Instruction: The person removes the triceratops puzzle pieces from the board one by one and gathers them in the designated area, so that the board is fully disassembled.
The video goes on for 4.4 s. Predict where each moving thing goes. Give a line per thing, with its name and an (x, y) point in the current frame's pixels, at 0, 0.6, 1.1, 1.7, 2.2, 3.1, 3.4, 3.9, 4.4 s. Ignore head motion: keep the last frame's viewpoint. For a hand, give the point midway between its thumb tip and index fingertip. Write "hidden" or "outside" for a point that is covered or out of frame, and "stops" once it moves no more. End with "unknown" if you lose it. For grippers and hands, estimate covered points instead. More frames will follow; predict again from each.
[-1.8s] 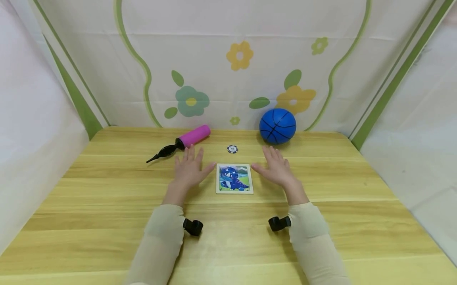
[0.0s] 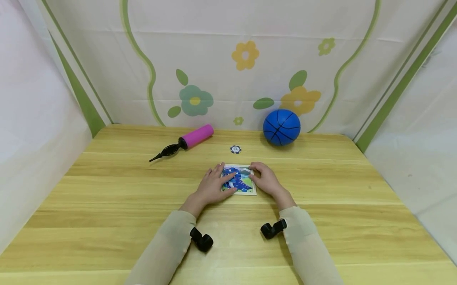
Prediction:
puzzle piece with mountain and lake: (246, 171) (246, 171) (246, 170) (246, 169) (246, 169) (272, 163) (288, 163) (308, 163) (310, 165)
right hand: (249, 172) (248, 172) (249, 171) (249, 169) (248, 169) (274, 163) (291, 163) (312, 162) (315, 165)

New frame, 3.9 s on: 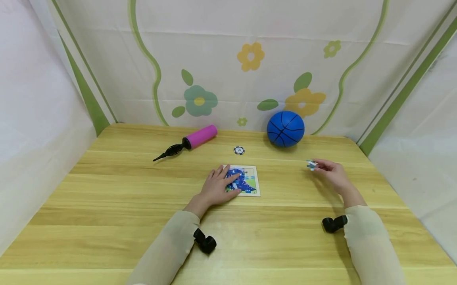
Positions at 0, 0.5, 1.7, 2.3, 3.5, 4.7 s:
right hand: (316, 165) (319, 167) (315, 163) (276, 163) (245, 174) (243, 171)

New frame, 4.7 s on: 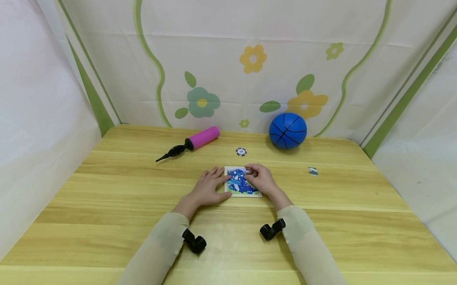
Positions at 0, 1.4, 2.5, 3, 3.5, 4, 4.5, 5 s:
puzzle piece with blue dinosaur frill: (243, 172) (293, 160) (295, 168) stops
right hand: (244, 172) (299, 161) (302, 168) (301, 163) (268, 162) (243, 171) (235, 176) (234, 176)

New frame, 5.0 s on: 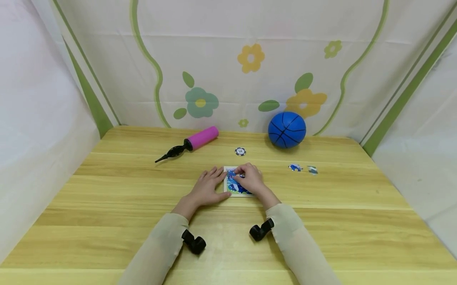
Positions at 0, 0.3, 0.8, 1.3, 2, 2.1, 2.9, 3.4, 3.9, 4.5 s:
blue and white corner puzzle piece: (232, 173) (231, 172) (231, 171) (236, 167) (279, 163) (279, 163) (276, 166) stops
right hand: (233, 176) (234, 175) (234, 171) (240, 167) (282, 162) (283, 163) (280, 165) (268, 169) (254, 182) (253, 182)

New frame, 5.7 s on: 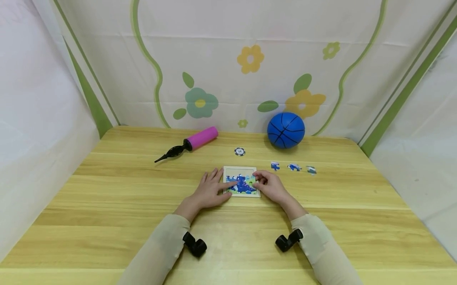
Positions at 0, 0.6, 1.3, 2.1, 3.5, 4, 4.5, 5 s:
light green and blue puzzle piece: (251, 180) (265, 171) (314, 175) (316, 183) stops
right hand: (253, 181) (269, 173) (319, 178) (322, 182) (275, 168) (248, 178) (243, 181) (242, 182)

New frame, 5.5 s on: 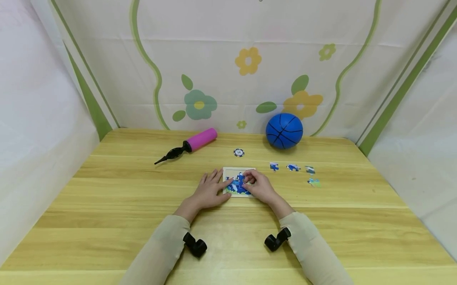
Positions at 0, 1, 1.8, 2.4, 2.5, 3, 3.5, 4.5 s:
puzzle piece with blue dinosaur body: (241, 180) (245, 177) (297, 170) (298, 178) stops
right hand: (242, 182) (248, 177) (302, 171) (302, 179) (302, 179) (301, 179) (302, 176) (245, 174)

